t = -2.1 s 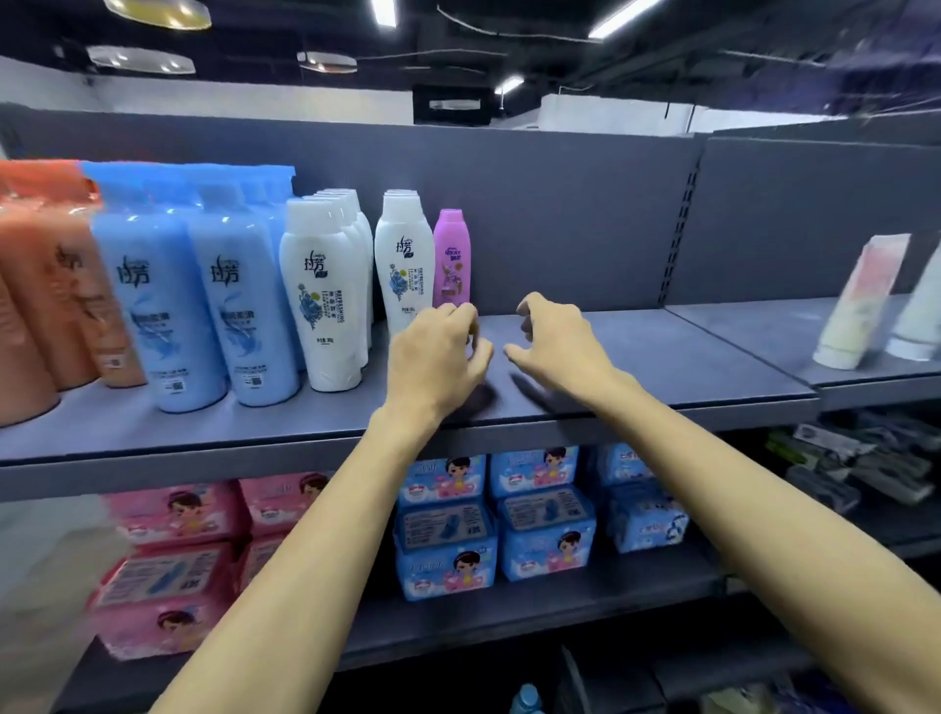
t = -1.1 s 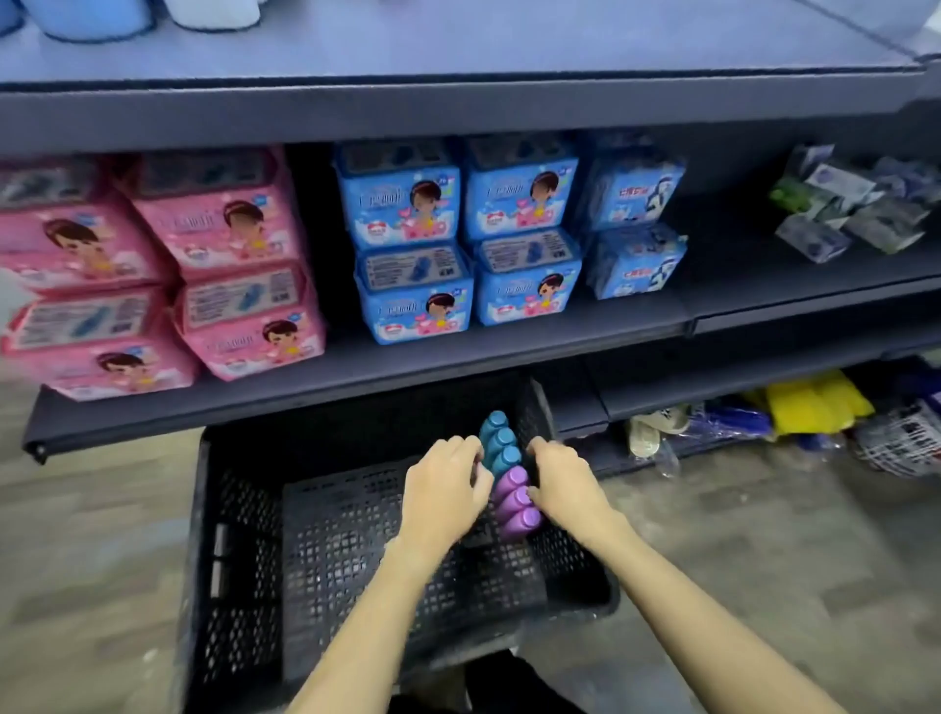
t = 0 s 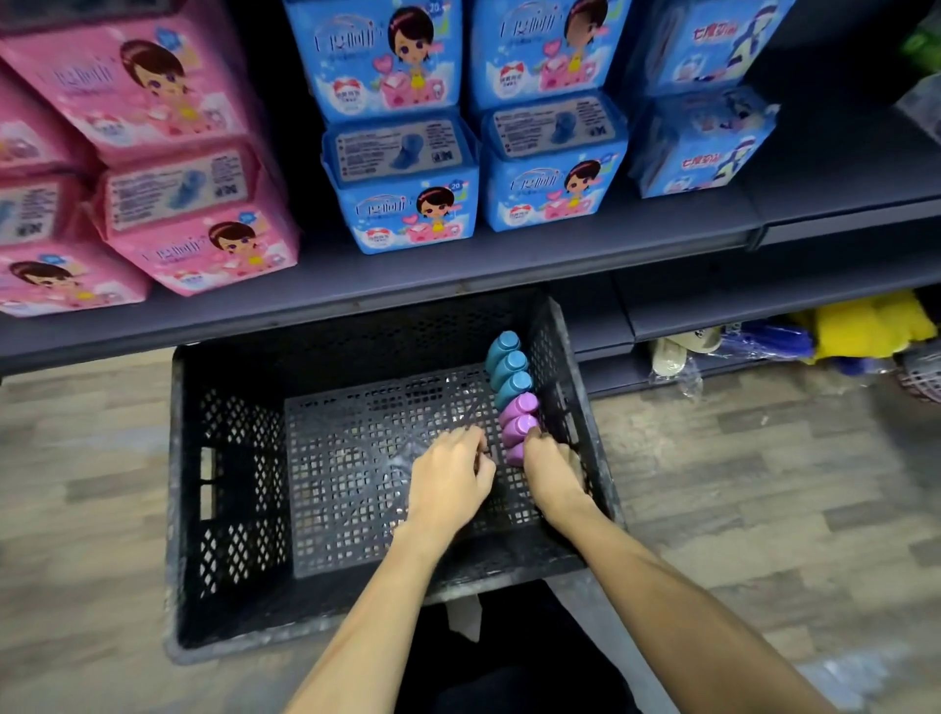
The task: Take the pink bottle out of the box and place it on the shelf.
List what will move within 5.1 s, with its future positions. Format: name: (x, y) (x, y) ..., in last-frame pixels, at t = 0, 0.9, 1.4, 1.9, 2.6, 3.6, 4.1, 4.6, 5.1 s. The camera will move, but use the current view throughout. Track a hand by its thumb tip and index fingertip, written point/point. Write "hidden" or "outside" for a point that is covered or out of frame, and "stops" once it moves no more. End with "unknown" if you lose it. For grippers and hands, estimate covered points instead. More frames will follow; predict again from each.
pink bottle: (516, 453) (506, 465) (468, 395) (421, 231) hidden outside outside outside outside
left hand: (481, 455)/(480, 452) (456, 469)/(454, 466) (432, 416)/(430, 416) (382, 272)/(375, 267) unknown
right hand: (529, 440)/(533, 446) (511, 455)/(509, 462) (476, 403)/(478, 379) (436, 223)/(455, 175) unknown

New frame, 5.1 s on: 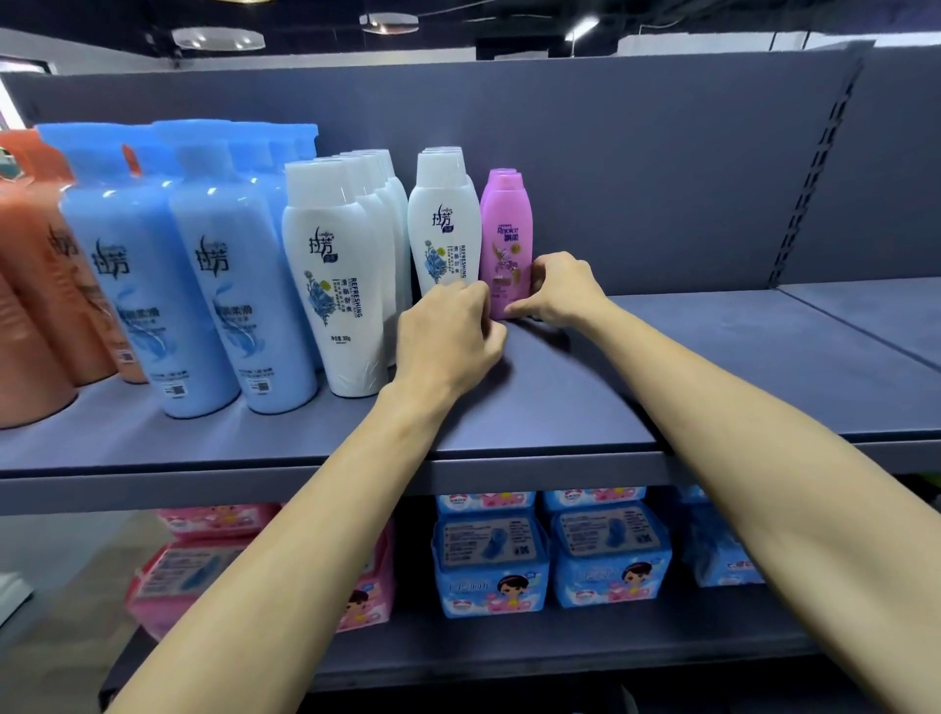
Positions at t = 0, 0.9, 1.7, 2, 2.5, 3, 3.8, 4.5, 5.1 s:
pink bottle: outside outside outside outside outside outside outside outside (573, 599)
left hand: (489, 320)/(477, 319) (488, 319)/(470, 309) (565, 579)/(539, 578) outside outside outside outside outside (523, 595)/(503, 602)
right hand: (505, 315)/(526, 299) (541, 319)/(569, 292) (595, 590)/(597, 548) (617, 707)/(621, 660) outside outside outside outside (570, 574)/(597, 527)

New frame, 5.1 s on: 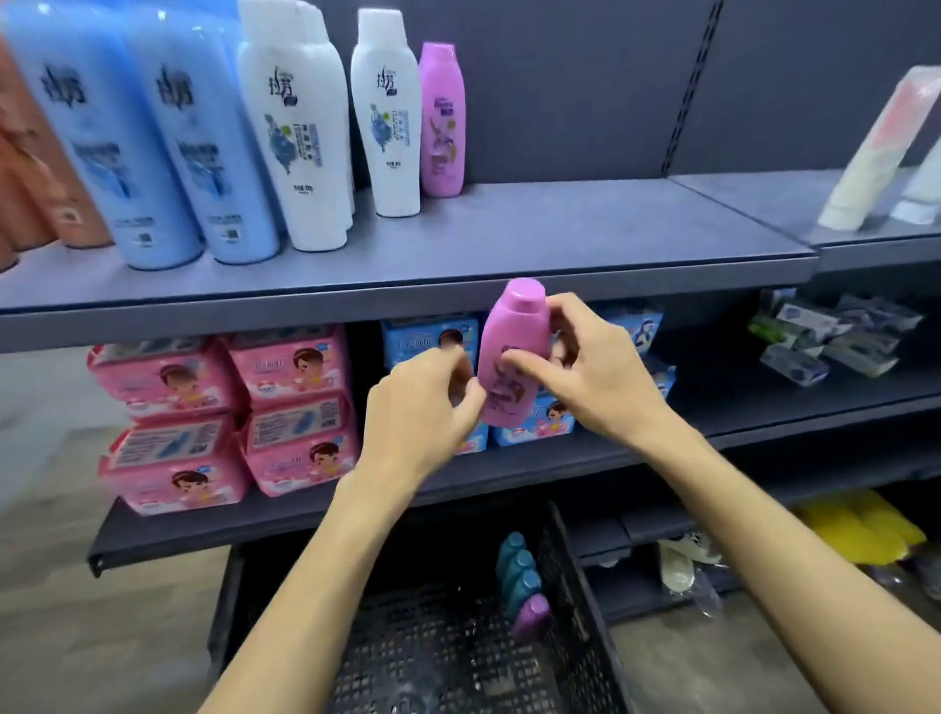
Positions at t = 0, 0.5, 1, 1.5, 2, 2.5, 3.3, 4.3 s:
pink bottle: (513, 353) (512, 176) (485, 145) (491, 151) (475, 141) (455, 128) (449, 123) (434, 109)
left hand: (475, 383)/(460, 391) (460, 246)/(450, 252) (450, 209)/(436, 217) (433, 206)/(421, 214) (429, 197)/(418, 204) (437, 185)/(422, 187) (428, 189)/(416, 190) (444, 285)/(434, 293)
right hand: (509, 357)/(527, 323) (506, 158)/(528, 120) (481, 127)/(496, 101) (483, 225)/(498, 186) (474, 215)/(488, 195) (456, 195)/(470, 181) (455, 188)/(477, 177) (478, 306)/(487, 282)

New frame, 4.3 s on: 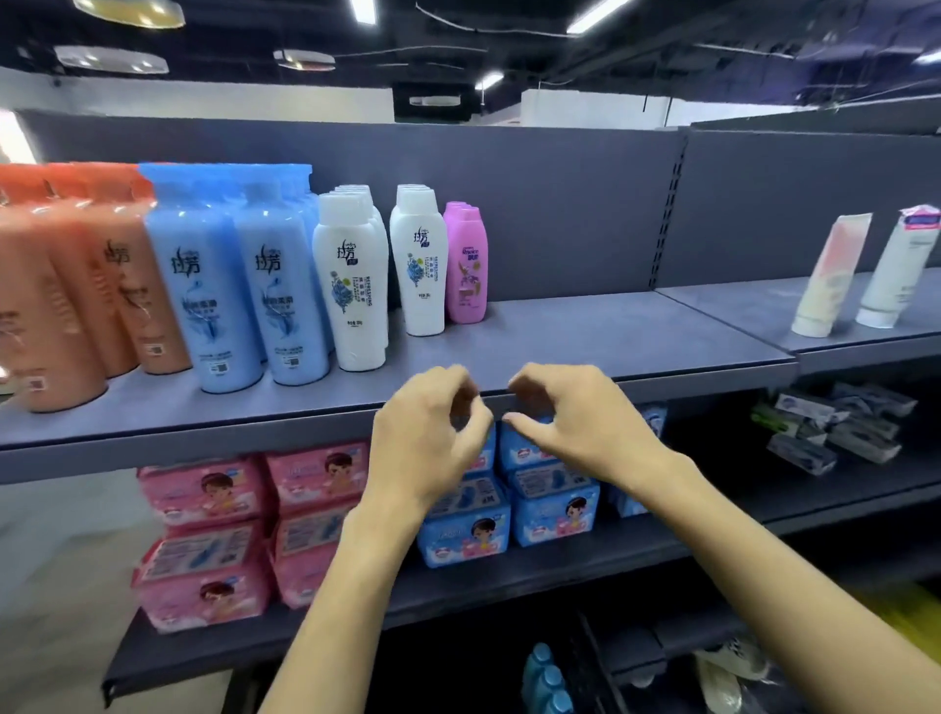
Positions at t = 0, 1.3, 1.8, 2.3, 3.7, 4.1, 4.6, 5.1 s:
pink bottle: outside outside outside outside (517, 419) (507, 294) (503, 289) (496, 286)
left hand: (479, 403)/(470, 409) outside outside outside (486, 435)/(473, 433) (479, 337)/(469, 338) (476, 323)/(466, 325) (465, 326)/(454, 330)
right hand: (506, 418)/(512, 395) outside outside outside (514, 414)/(528, 390) (507, 276)/(514, 255) (503, 270)/(507, 259) (495, 329)/(510, 299)

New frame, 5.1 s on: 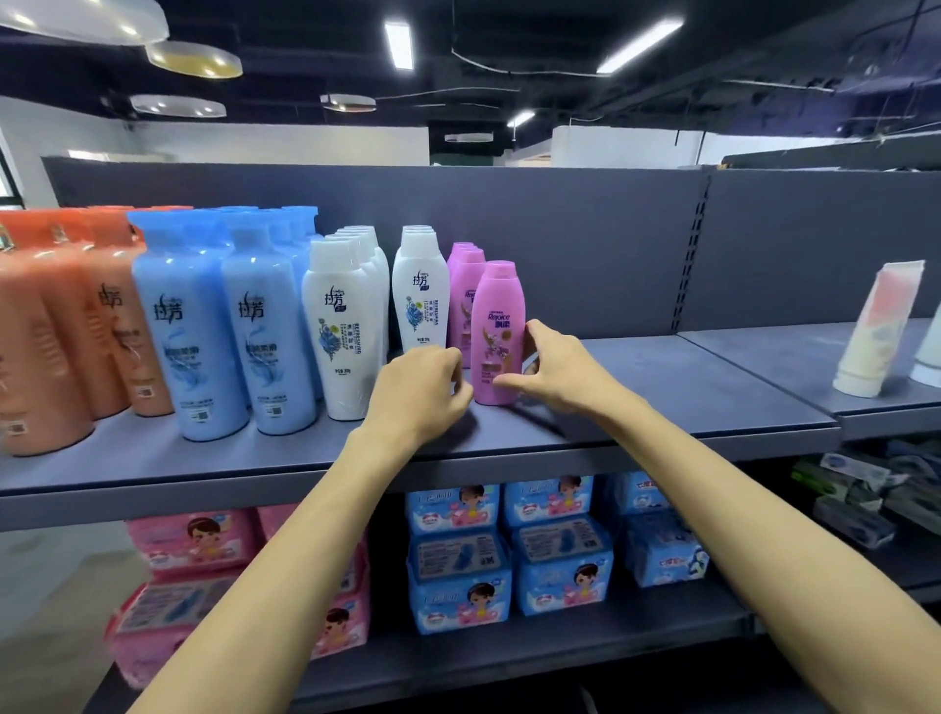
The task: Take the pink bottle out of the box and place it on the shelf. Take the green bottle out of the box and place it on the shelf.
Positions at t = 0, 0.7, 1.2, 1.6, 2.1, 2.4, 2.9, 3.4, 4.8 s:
pink bottle: (497, 334) (471, 318) stops
teal green bottle: outside outside outside outside outside outside outside outside (541, 673)
left hand: (460, 378)/(448, 381) (453, 357)/(442, 361) (466, 363)/(451, 362) (470, 446)/(457, 446) (494, 611)/(483, 608) outside outside outside (498, 710)/(490, 700)
right hand: (493, 381)/(512, 347) (478, 360)/(496, 342) (491, 364)/(515, 340) (491, 443)/(504, 418) (525, 603)/(532, 581) outside/(562, 708) outside outside (536, 694)/(544, 647)

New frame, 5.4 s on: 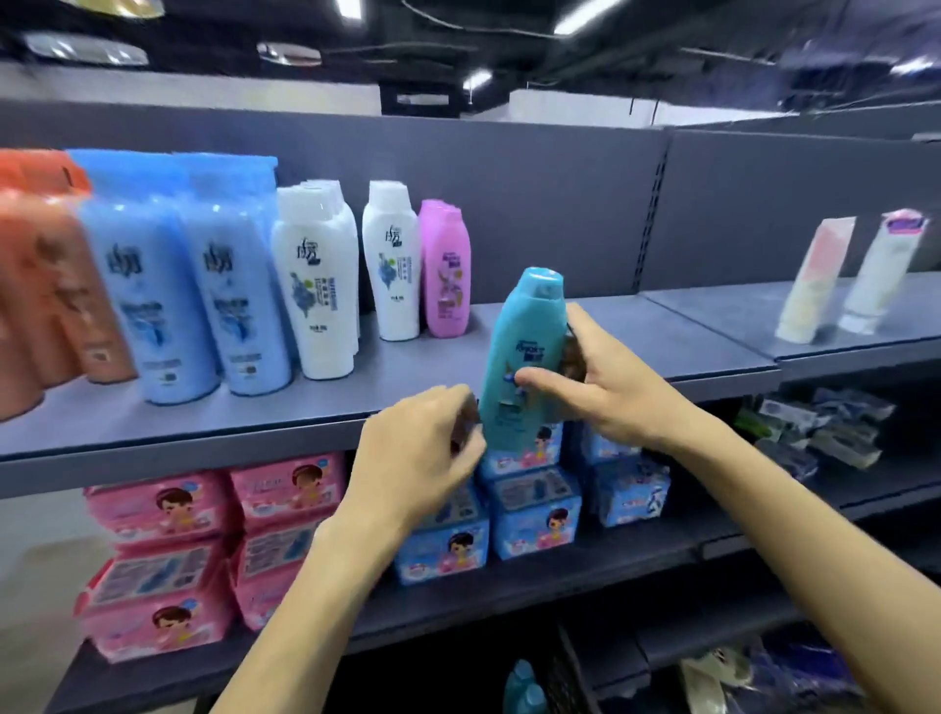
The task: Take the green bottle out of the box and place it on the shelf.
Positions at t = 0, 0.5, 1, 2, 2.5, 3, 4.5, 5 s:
teal green bottle: (522, 361) (520, 303) (511, 304) (468, 266) (463, 264) (471, 277) (471, 277) hidden
left hand: (482, 427)/(468, 425) (506, 351)/(496, 350) (486, 325)/(478, 328) (472, 298)/(457, 303) (473, 298)/(460, 304) (474, 303)/(459, 306) outside outside
right hand: (520, 374)/(524, 336) (520, 301)/(523, 284) (515, 355)/(517, 313) (479, 307)/(491, 284) (476, 302)/(496, 281) (500, 318)/(509, 298) outside/(542, 687) outside/(547, 688)

